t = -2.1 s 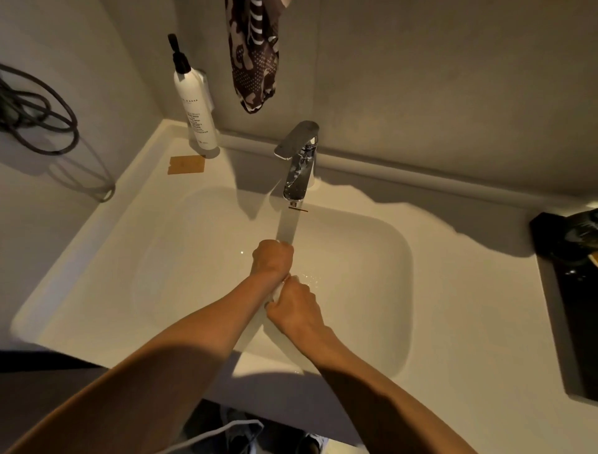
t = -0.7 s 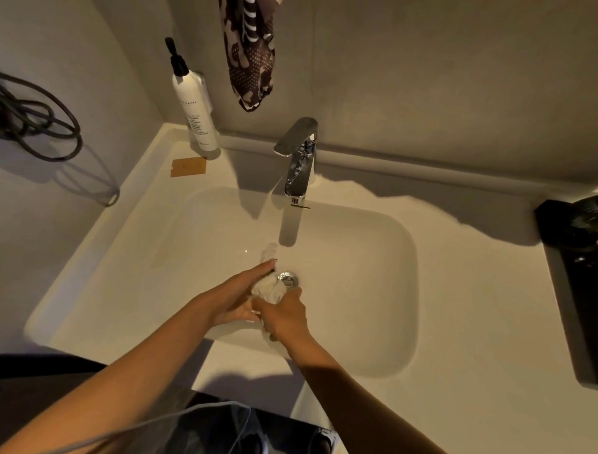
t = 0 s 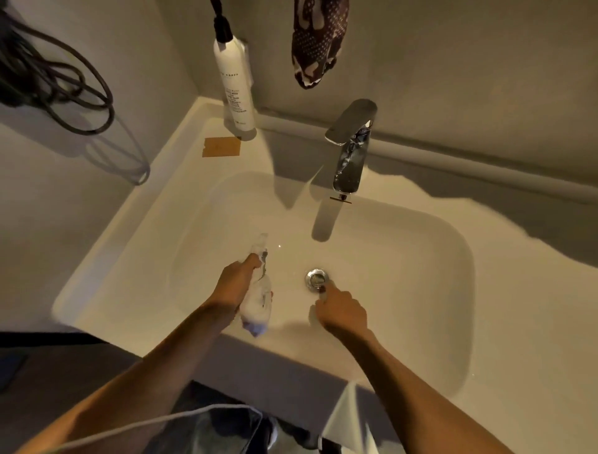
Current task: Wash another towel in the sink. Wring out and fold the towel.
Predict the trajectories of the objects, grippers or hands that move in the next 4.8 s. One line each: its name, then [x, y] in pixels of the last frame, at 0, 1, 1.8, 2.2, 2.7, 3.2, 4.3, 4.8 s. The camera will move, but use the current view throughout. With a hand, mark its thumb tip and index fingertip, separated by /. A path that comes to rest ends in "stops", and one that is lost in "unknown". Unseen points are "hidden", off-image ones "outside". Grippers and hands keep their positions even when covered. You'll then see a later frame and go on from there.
small white towel with grey stripes: [257, 292] [320, 267] [389, 241] [409, 209] [527, 167] [580, 121] [520, 272] [541, 268]
left hand: [262, 255]/[268, 270] [313, 232]/[303, 249] [426, 159]/[404, 139] [464, 80]/outside [445, 45]/[458, 24] outside [462, 169]/[438, 217] [559, 218]/[509, 180]
right hand: [323, 302]/[325, 282] [309, 278]/[307, 286] [432, 280]/[428, 266] [419, 199]/[426, 136] outside outside [580, 75]/[500, 157] outside/[595, 182]

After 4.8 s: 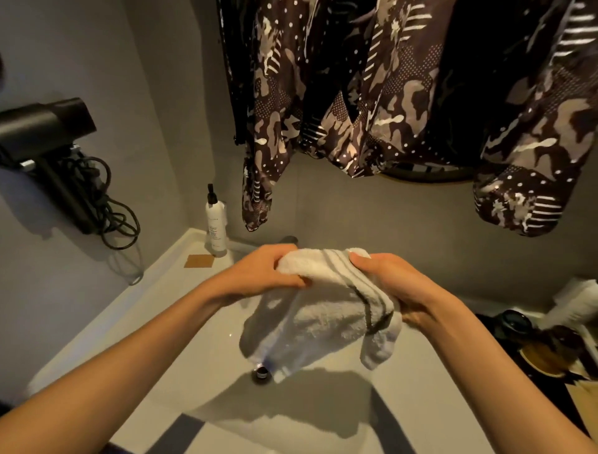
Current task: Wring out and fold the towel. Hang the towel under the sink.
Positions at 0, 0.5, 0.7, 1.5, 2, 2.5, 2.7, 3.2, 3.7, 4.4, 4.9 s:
small white towel with grey stripes: [322, 309] [319, 322] [311, 306] [325, 277] [318, 268] [318, 275] [289, 314] [296, 369] [325, 424] outside outside
left hand: [313, 284]/[307, 273] [277, 261]/[280, 262] [254, 271]/[258, 256] [241, 257]/[253, 240] [233, 185]/[234, 202] [364, 194]/[348, 210] [296, 218]/[290, 229] [252, 324]/[301, 359] [296, 393]/[307, 383] outside outside
right hand: [349, 259]/[341, 275] [370, 312]/[350, 298] [395, 293]/[347, 300] [420, 230]/[419, 230] [421, 254]/[409, 260] [326, 286]/[328, 256] [295, 267]/[294, 277] [304, 311]/[302, 319] [378, 381]/[365, 366] outside outside

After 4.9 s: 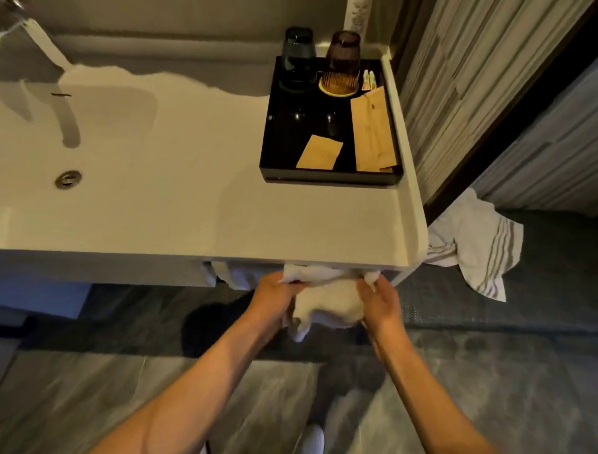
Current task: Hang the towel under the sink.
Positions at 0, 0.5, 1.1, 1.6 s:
small white towel with grey stripes: [327, 300] [326, 294] [342, 282] [343, 283]
left hand: [304, 288]/[314, 280] [318, 260]/[310, 257] [316, 273]/[309, 273] [302, 294]/[307, 291]
right hand: [360, 284]/[354, 275] [353, 271]/[348, 281] [348, 290]/[362, 285] [359, 293]/[370, 288]

